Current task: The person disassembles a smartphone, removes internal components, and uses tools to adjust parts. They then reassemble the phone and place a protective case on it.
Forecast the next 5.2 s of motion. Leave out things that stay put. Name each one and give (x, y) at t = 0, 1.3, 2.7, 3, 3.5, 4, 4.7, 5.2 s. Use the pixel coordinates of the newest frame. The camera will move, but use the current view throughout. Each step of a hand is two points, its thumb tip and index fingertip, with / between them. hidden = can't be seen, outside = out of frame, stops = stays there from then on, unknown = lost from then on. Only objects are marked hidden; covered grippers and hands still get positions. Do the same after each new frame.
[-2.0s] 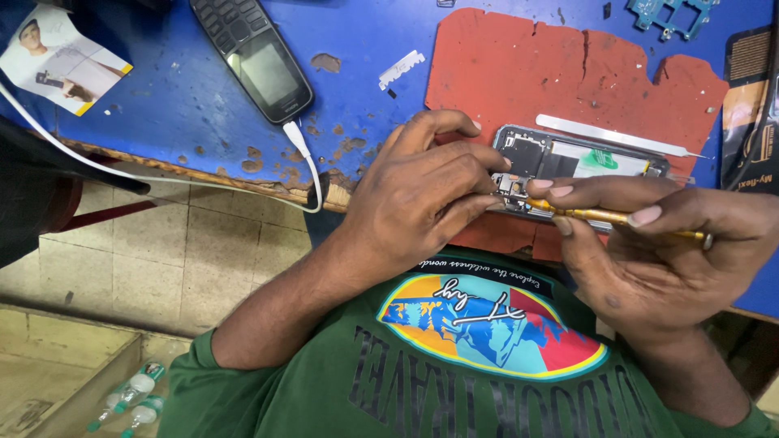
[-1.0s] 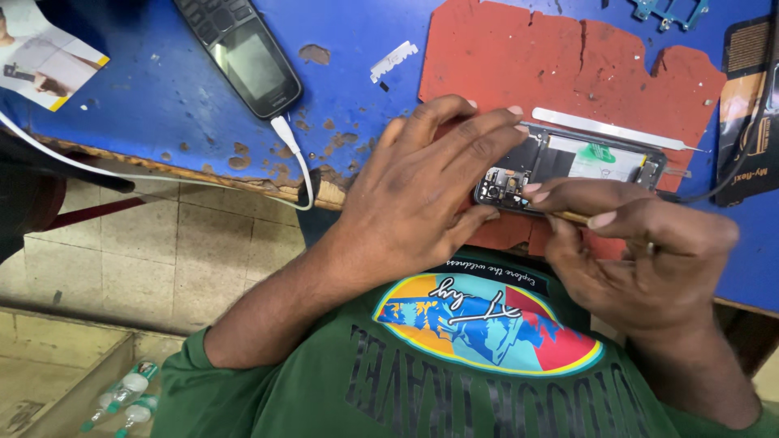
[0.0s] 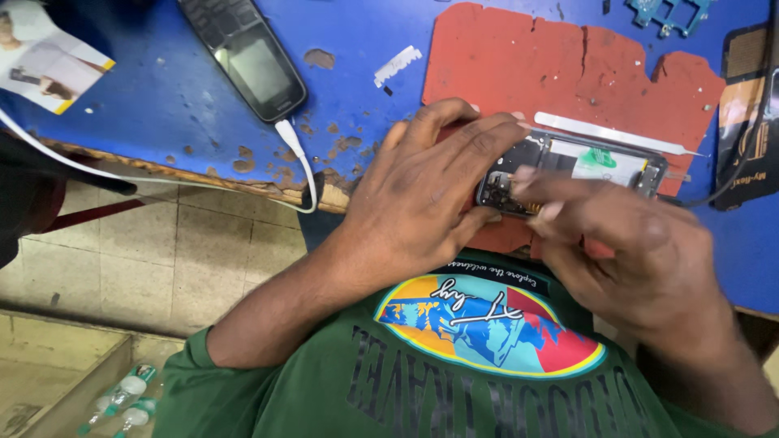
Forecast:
gold precision screwdriver: (531, 207) (532, 200) (759, 238) stops
black, yellow and white glue tube: hidden hidden outside (626, 204) (589, 252) (581, 247) (610, 234) (629, 240)
left hand: (487, 218)/(522, 123) (488, 217)/(521, 125) (567, 217)/(601, 162) (610, 230)/(625, 167) (553, 288)/(588, 240) (572, 277)/(589, 230) (601, 264)/(581, 218) (556, 269)/(598, 234)
right hand: (529, 227)/(577, 210) (521, 221)/(550, 204) (752, 221)/(772, 196) (636, 248)/(661, 196) (630, 227)/(656, 177) (590, 238)/(611, 242) (625, 221)/(637, 201) (599, 255)/(625, 193)

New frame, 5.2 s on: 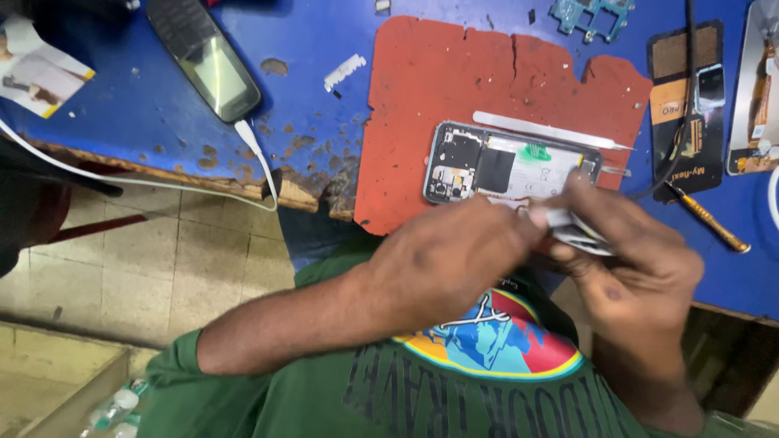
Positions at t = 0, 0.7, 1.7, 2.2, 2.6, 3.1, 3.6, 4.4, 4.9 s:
black, yellow and white glue tube: (572, 231) (561, 228) (541, 175) (499, 160) (477, 161) (478, 161) (503, 152) (567, 163) (592, 172)
left hand: (505, 262)/(538, 225) (516, 258)/(529, 226) (470, 189)/(466, 169) (427, 231)/(437, 224) (445, 233)/(443, 227) (448, 236)/(447, 225) (460, 234)/(448, 221) (454, 228)/(449, 218) (450, 228)/(457, 209)
right hand: (550, 249)/(568, 187) (569, 207)/(566, 184) (548, 180)/(560, 154) (518, 156)/(494, 127) (495, 148)/(476, 126) (503, 138)/(479, 122) (525, 130)/(510, 128) (593, 148)/(580, 145) (626, 159)/(608, 154)

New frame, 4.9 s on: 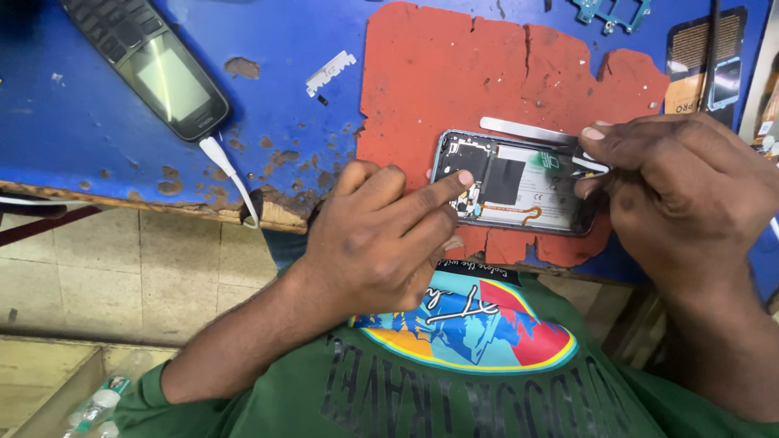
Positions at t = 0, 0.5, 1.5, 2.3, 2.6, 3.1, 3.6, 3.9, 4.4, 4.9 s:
black, yellow and white glue tube: (588, 168) (618, 172) (629, 200) (628, 186) (623, 216) (615, 243) (597, 248) (580, 248) (540, 244) (533, 243)
left hand: (438, 235)/(445, 215) (449, 234)/(437, 223) (447, 224)/(435, 216) (445, 222)/(435, 214) (448, 222)/(436, 213) (453, 218)/(440, 209) (451, 219)/(438, 210) (445, 221)/(439, 212) (443, 223)/(432, 215) (437, 228)/(431, 212)
right hand: (624, 153)/(606, 149) (644, 155)/(639, 158) (665, 178)/(652, 185) (666, 177)/(654, 177) (652, 198)/(647, 201) (642, 228)/(635, 225) (617, 234)/(613, 223) (581, 234)/(593, 225) (546, 231)/(546, 215) (544, 227)/(537, 213)

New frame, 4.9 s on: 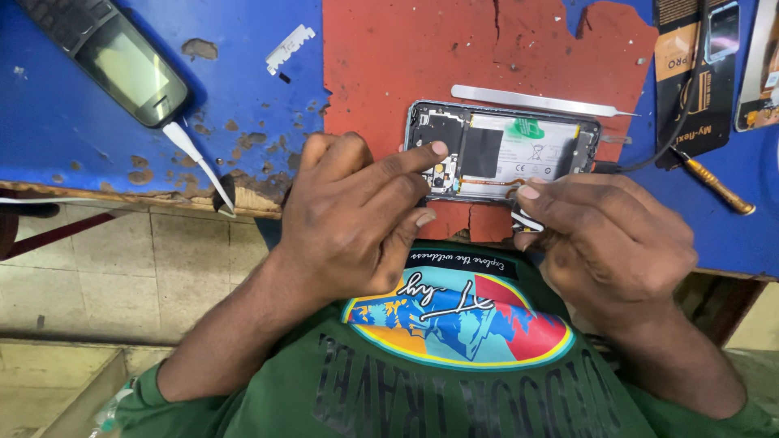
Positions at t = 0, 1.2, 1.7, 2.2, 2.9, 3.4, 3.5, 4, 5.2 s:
black, yellow and white glue tube: (526, 221) (441, 223) (426, 213) (432, 185) (439, 146) (475, 139) (491, 141) (677, 173) (575, 157)
small black glue cap with pin: hidden (364, 236) (372, 236) (373, 237) hidden hidden hidden (362, 199) (477, 182)
left hand: (423, 210)/(417, 193) (374, 241)/(366, 226) (376, 246)/(364, 230) (379, 246)/(364, 234) (379, 245)/(366, 233) (377, 245)/(367, 233) (376, 242)/(368, 226) (379, 201)/(362, 180) (468, 190)/(461, 170)
right hand: (537, 204)/(527, 188) (446, 212)/(437, 192) (450, 196)/(423, 180) (456, 165)/(426, 151) (466, 117)/(443, 114) (510, 121)/(481, 111) (522, 134)/(502, 115) (747, 194)/(692, 127) (585, 180)/(602, 121)

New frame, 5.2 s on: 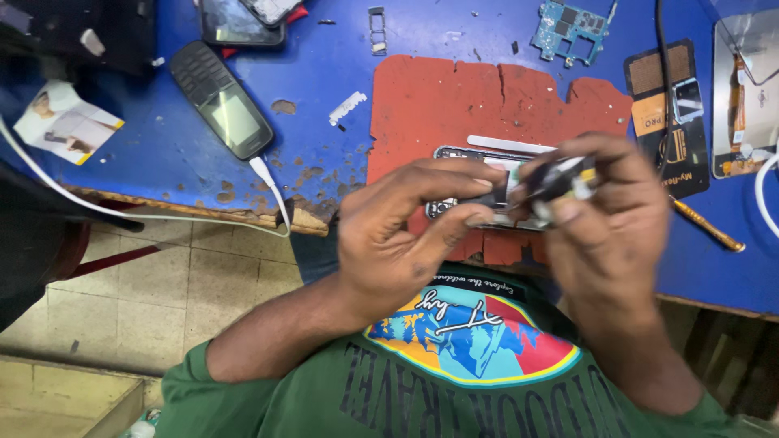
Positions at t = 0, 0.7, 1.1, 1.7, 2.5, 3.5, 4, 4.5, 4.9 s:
black, yellow and white glue tube: (562, 185) (619, 185) (621, 200) (609, 240) (596, 244) (543, 201) (531, 202) (532, 202) (510, 210)
small black glue cap with pin: (484, 200) (401, 181) (403, 181) (410, 181) (410, 181) (484, 219) (474, 217) (478, 215) (436, 181)
left hand: (478, 206)/(472, 190) (398, 182)/(388, 175) (401, 183)/(389, 176) (402, 181)/(390, 172) (403, 182)/(391, 173) (490, 225)/(473, 209) (477, 218)/(468, 199) (478, 221)/(462, 201) (454, 221)/(442, 197)
right hand: (571, 201)/(583, 158) (628, 191)/(631, 167) (626, 205)/(631, 184) (628, 237)/(614, 217) (620, 245)/(607, 223) (548, 206)/(551, 174) (538, 207)/(543, 175) (543, 208)/(553, 180) (523, 206)/(543, 187)

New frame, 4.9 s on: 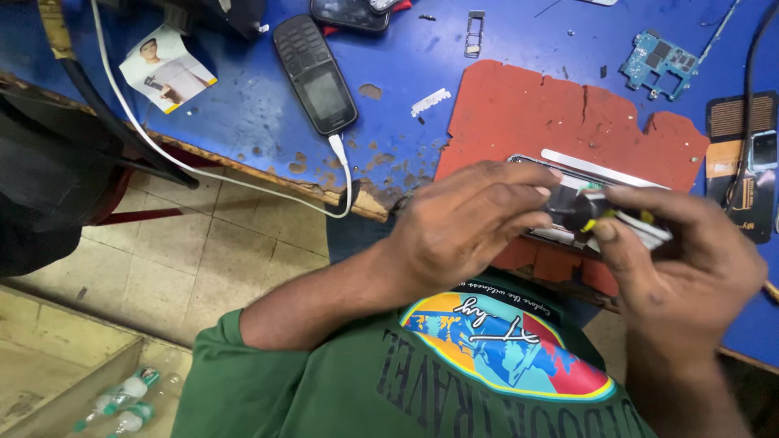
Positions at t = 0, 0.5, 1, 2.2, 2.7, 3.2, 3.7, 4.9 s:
black, yellow and white glue tube: (596, 217) (515, 126) (515, 126) (502, 81) (487, 72) stops
small black glue cap with pin: (529, 171) (477, 130) (430, 92) stops
black camera lens cover with light blue rim: (763, 150) (763, 150) (763, 150) (777, 156) outside (519, 211) (513, 208) (526, 206)
left hand: (542, 218)/(538, 193) (477, 169)/(468, 133) (458, 157)/(462, 132) (478, 116)/(492, 66) (457, 163)/(477, 131) (460, 165)/(477, 135) (457, 171)/(477, 140) (478, 222)/(504, 205)
right hand: (602, 217)/(626, 201) (534, 68)/(532, 49) (717, 7)/(710, 3) outside outside/(763, 188) (532, 223)/(525, 202) (526, 221)/(525, 194) (641, 183)/(647, 170)

